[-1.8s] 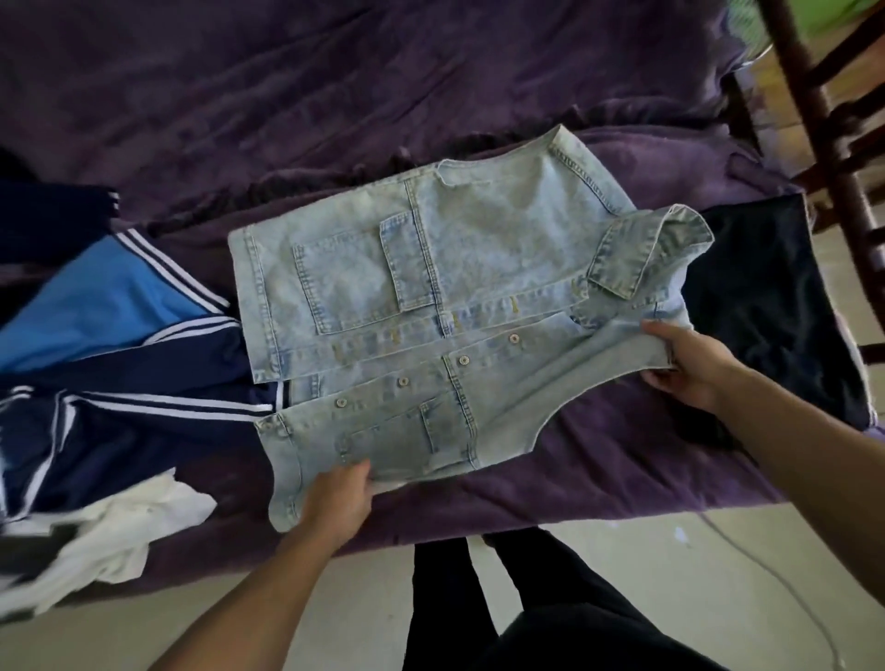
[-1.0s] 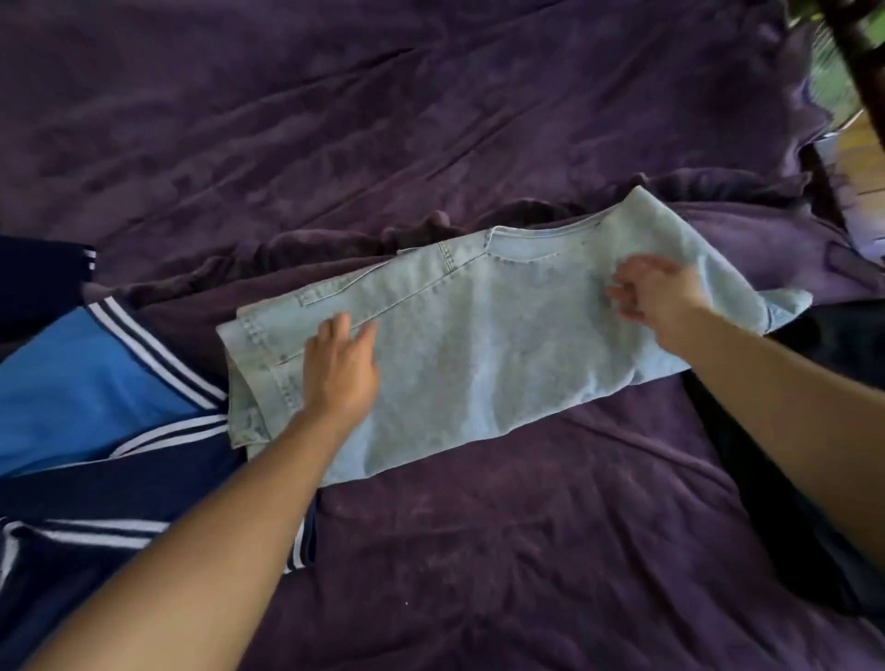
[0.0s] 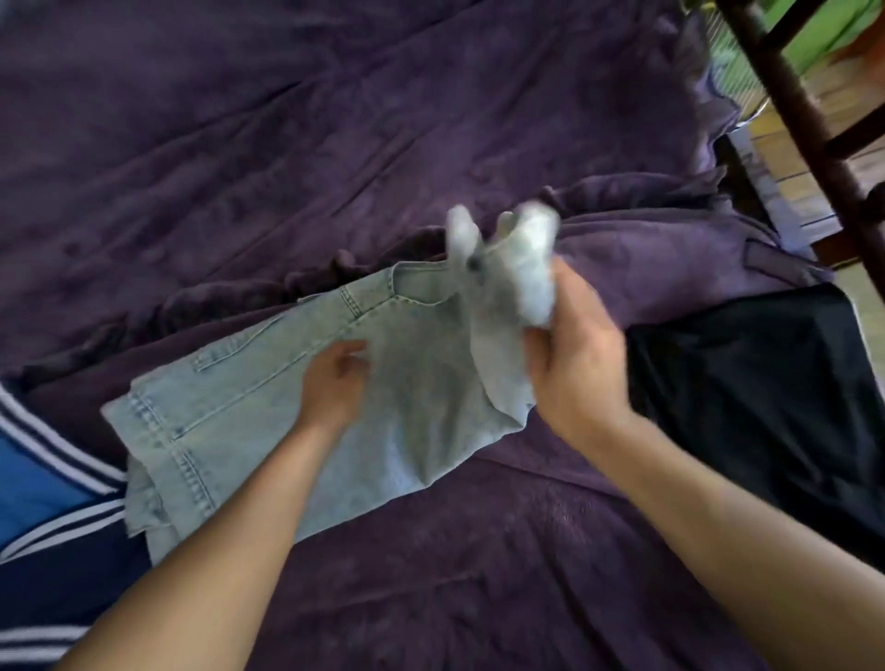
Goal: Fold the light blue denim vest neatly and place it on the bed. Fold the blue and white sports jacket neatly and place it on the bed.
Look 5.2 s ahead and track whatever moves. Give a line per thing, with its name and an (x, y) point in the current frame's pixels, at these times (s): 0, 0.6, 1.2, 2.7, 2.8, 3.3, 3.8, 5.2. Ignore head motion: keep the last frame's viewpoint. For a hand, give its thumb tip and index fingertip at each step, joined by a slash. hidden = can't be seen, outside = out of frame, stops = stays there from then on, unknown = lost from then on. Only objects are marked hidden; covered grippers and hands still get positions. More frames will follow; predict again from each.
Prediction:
light blue denim vest: (380, 387) (334, 401) (320, 414) (201, 477) (206, 485) (561, 327) (717, 215) (696, 229)
left hand: (356, 368)/(367, 349) (409, 443)/(401, 449) (363, 477)/(384, 441) (132, 442)/(102, 425) (127, 439)/(97, 417) (495, 276)/(444, 222) (678, 189)/(624, 148) outside
right hand: (530, 319)/(527, 270) (499, 429)/(472, 423) (425, 383)/(438, 360) (233, 472)/(281, 407) (242, 475)/(297, 403) (628, 324)/(689, 251) (778, 218)/(814, 167) outside

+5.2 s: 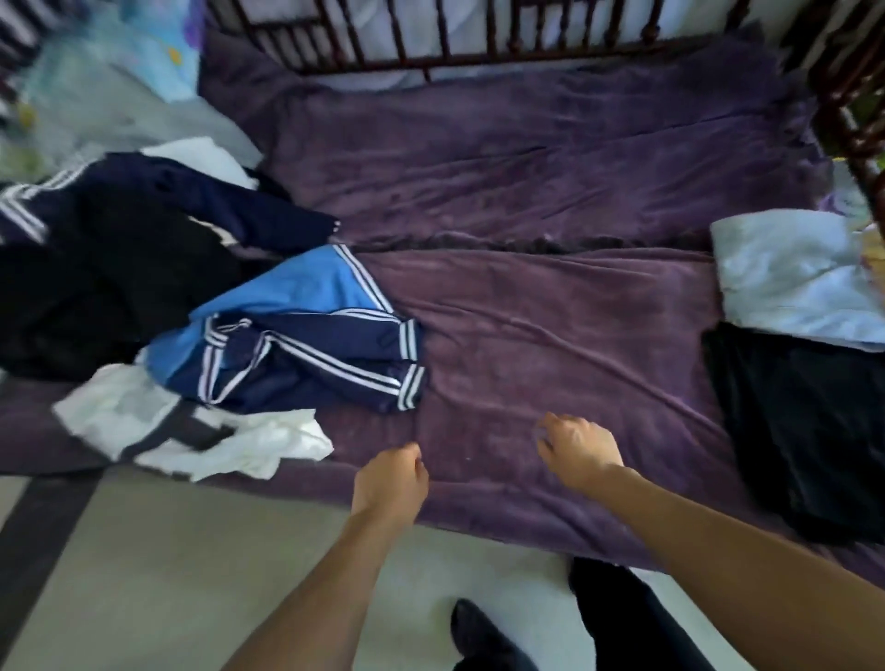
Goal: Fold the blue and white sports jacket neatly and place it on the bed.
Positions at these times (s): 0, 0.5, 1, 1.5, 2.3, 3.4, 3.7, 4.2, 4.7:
blue sports jacket with white stripes: (297, 332) (297, 332) (318, 345) (320, 341) (144, 139) (233, 268) (333, 303) (485, 376) (491, 411)
left hand: (418, 457)/(416, 461) (228, 472)/(236, 468) (211, 359)/(190, 344) (114, 345)/(118, 336) outside outside outside/(272, 1) (639, 184)/(628, 191) (521, 264)/(524, 266)
right hand: (540, 434)/(542, 428) (374, 404)/(377, 403) (270, 344)/(273, 345) (191, 342)/(214, 341) outside (44, 186)/(78, 238) (308, 280)/(291, 319) (689, 415)/(672, 425) (668, 432)/(689, 428)

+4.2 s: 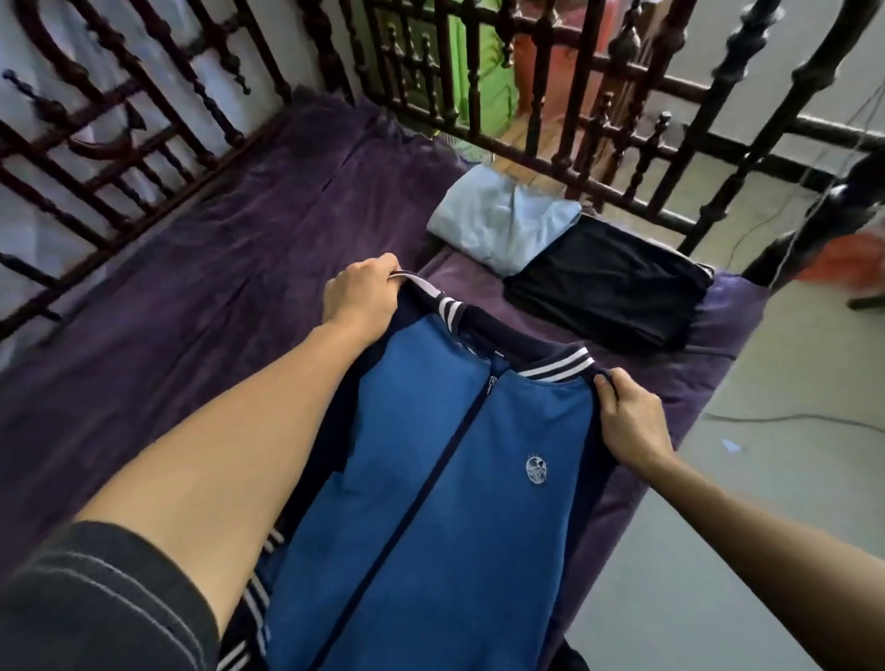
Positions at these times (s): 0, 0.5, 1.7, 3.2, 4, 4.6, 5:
blue sports jacket with white stripes: (429, 491) (447, 460) (413, 460) (444, 508) (436, 540) (448, 535) (449, 541)
left hand: (396, 268)/(391, 277) (360, 391)/(362, 389) (277, 513)/(275, 514) outside outside (540, 664)/(533, 654) (466, 636)/(454, 656)
right hand: (598, 375)/(595, 391) (575, 383)/(577, 365) (398, 396)/(389, 385) (560, 549)/(572, 555) (560, 623)/(559, 629) (593, 585)/(585, 595) (615, 578)/(596, 542)

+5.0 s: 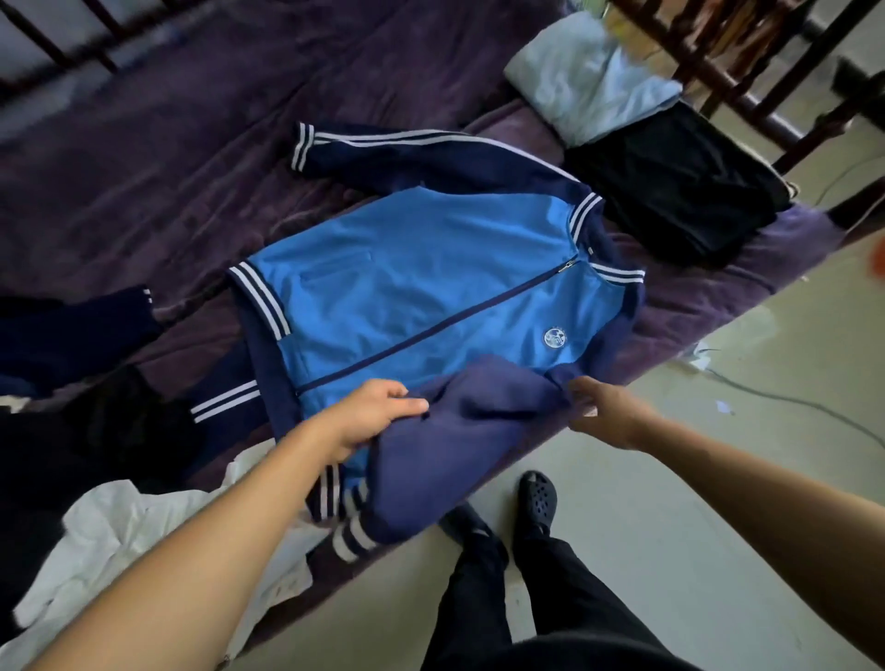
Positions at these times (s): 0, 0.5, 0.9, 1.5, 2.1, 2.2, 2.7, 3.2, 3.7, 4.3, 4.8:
blue sports jacket with white stripes: (436, 318) (436, 309) (444, 312) (451, 319) (457, 314) (451, 304) (442, 242) (441, 203) (452, 250) (425, 242) (386, 259)
left hand: (426, 406)/(411, 414) (386, 414)/(370, 412) (391, 466)/(390, 464) (431, 394)/(434, 354) (361, 294)/(358, 288) (341, 251)/(341, 245) (319, 59)/(310, 62) (306, 7)/(294, 15) (378, 168)/(360, 176) (417, 326)/(393, 323) (268, 297)/(277, 284)
right hand: (571, 421)/(565, 394) (577, 360)/(570, 331) (568, 328)/(582, 321) (612, 360)/(611, 352) (624, 335)/(640, 338) (616, 295)/(631, 309) (535, 267)/(548, 265) (541, 155)/(558, 172) (540, 177)/(553, 185) (446, 238)/(438, 240) (380, 225)/(382, 227)

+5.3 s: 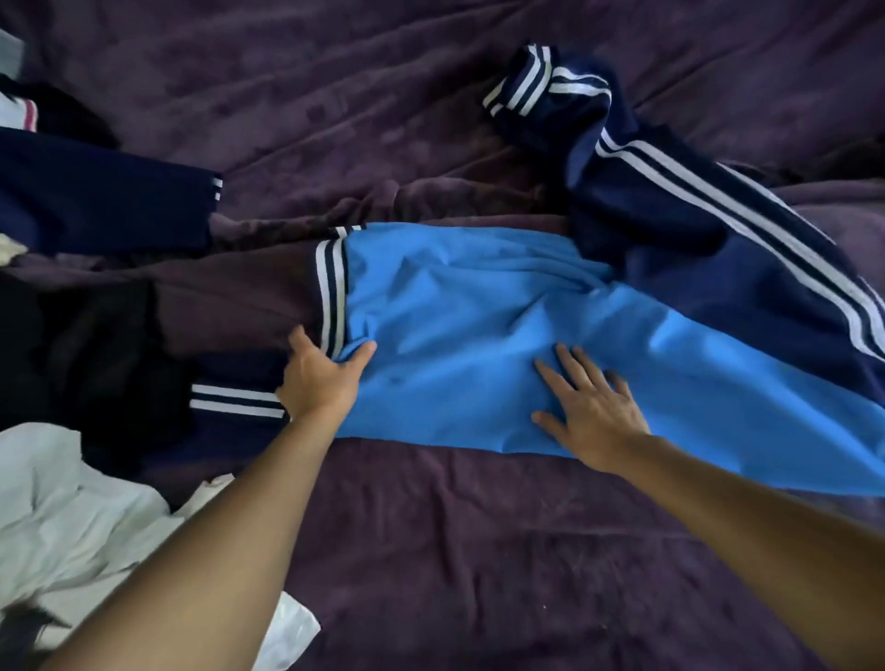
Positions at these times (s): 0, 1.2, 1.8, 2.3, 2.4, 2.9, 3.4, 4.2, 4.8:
blue sports jacket with white stripes: (581, 339) (553, 355) (599, 312) (620, 346) (639, 357) (617, 354) (592, 346) (561, 352) (490, 349)
left hand: (374, 347)/(313, 343) (524, 321)/(516, 278) (594, 190)/(570, 216) (621, 217)/(662, 224) (639, 218)/(662, 235) (624, 195)/(617, 199) (614, 321)/(562, 304) (443, 330)/(442, 335) (565, 394)/(573, 350)
right hand: (534, 410)/(539, 353) (600, 103)/(632, 88) outside outside/(848, 403) outside/(878, 406) (710, 379)/(706, 390) (693, 369)/(684, 368) (633, 356)/(653, 296) (677, 318)/(732, 274)

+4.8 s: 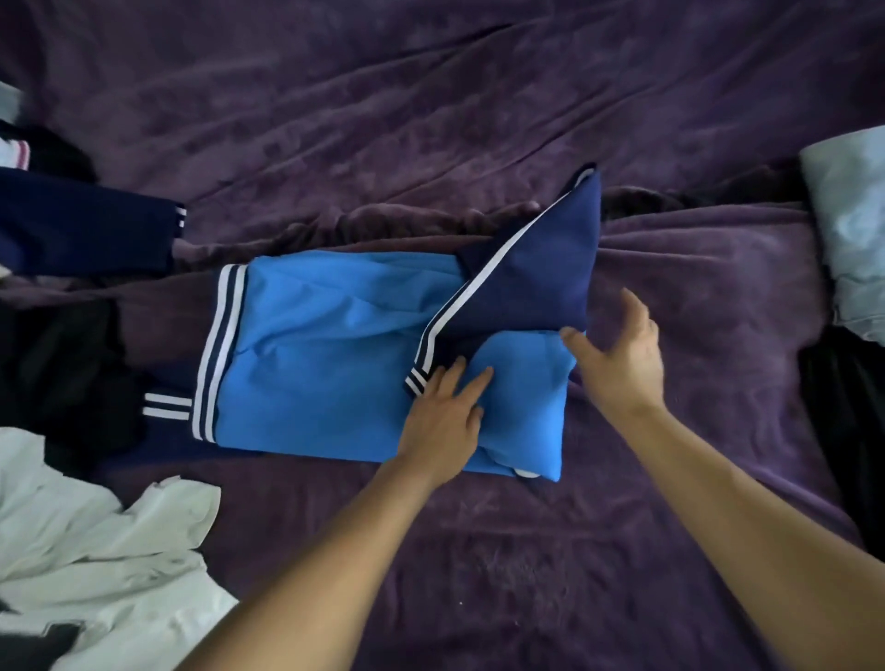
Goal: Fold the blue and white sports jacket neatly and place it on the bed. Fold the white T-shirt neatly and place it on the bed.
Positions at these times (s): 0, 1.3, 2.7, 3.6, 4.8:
blue sports jacket with white stripes: (408, 360) (139, 361) outside outside outside
left hand: (475, 402)/(485, 361) (139, 360)/(148, 359) outside outside outside
right hand: (567, 330)/(619, 291) (211, 379)/(216, 354) outside outside outside

